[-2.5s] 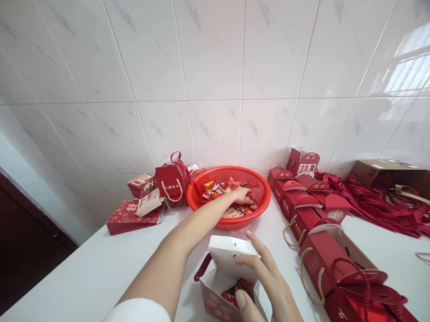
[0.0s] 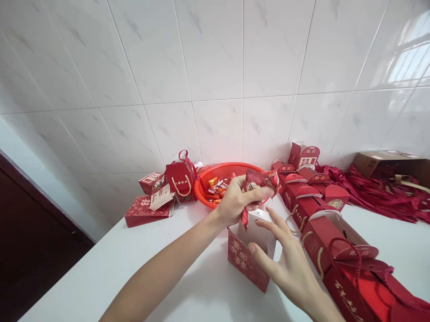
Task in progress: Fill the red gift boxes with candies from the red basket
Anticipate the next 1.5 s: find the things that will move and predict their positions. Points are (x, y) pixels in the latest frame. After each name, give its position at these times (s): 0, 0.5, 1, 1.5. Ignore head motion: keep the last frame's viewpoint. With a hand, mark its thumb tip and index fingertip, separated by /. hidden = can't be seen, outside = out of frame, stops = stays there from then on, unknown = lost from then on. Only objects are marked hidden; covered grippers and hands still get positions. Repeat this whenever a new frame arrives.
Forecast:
handful of red-wrapped candies: (259, 185) (260, 220) hidden hidden
left hand: (277, 191)/(260, 195) (258, 221)/(257, 216) (243, 231)/(248, 202) (241, 223)/(241, 226)
right hand: (253, 242)/(254, 223) (253, 240)/(251, 222) (257, 235)/(256, 221) (259, 234)/(258, 223)

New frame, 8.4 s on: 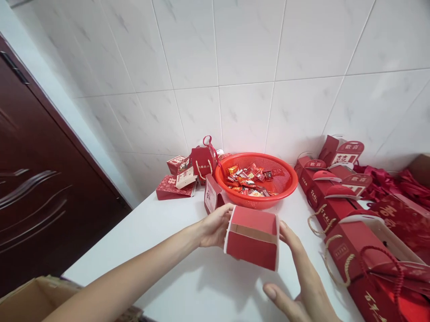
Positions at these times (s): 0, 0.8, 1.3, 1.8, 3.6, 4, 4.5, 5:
red house-shaped gift box: (252, 237) (268, 248) (264, 238) (265, 238) (262, 237) stops
handful of red and white wrapped candies: hidden hidden hidden hidden hidden (267, 164) (257, 163) (253, 179)
right hand: (268, 275)/(282, 224) (287, 243)/(287, 219) (288, 255)/(281, 238) (281, 250)/(278, 259) (280, 249)/(282, 223) (280, 249)/(281, 223) (280, 249)/(279, 224) (278, 249)/(277, 225)

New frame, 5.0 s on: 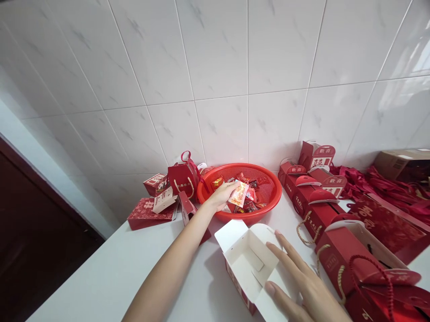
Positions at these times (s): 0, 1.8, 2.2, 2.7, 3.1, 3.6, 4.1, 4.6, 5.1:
red house-shaped gift box: (250, 267) (248, 269) (248, 269) (248, 269) (249, 270) (249, 270) (252, 272) (248, 272) (253, 297)
handful of red and white wrapped candies: (238, 193) (246, 278) stops
small bunch of wrapped candies: hidden hidden hidden (242, 193) (234, 196) (235, 191) (239, 193) hidden hidden
left hand: (243, 183)/(243, 189) (233, 216)/(236, 210) (240, 205)/(240, 207) (238, 195)/(243, 196) (233, 206)/(234, 206) (238, 195)/(239, 192) (247, 200)/(244, 194) (229, 279)/(232, 238) (236, 284)/(240, 278)
right hand: (269, 278)/(266, 245) (268, 281)/(265, 243) (267, 281)/(264, 244) (267, 280)/(264, 244) (267, 283)/(266, 246) (267, 281)/(264, 245) (269, 281)/(264, 245) (271, 278)/(272, 236) (280, 287)/(272, 250)

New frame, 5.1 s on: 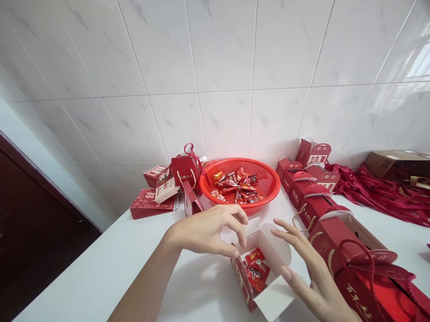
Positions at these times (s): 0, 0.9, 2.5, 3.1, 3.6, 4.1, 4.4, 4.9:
red house-shaped gift box: (257, 270) (251, 262) (350, 171) (347, 196) stops
red gift box with wedding couple picture: (192, 201) (192, 201) (192, 201) (192, 201) (192, 201) (192, 201) (195, 215) (251, 255)
left hand: (242, 261)/(245, 256) (250, 274)/(244, 260) (359, 175)/(329, 156) (350, 197)/(339, 187) (311, 187)/(310, 185) (198, 194)/(191, 191) (186, 200)/(191, 195) (232, 212)/(239, 221)
right hand: (280, 264)/(272, 233) (267, 247)/(267, 232) unknown

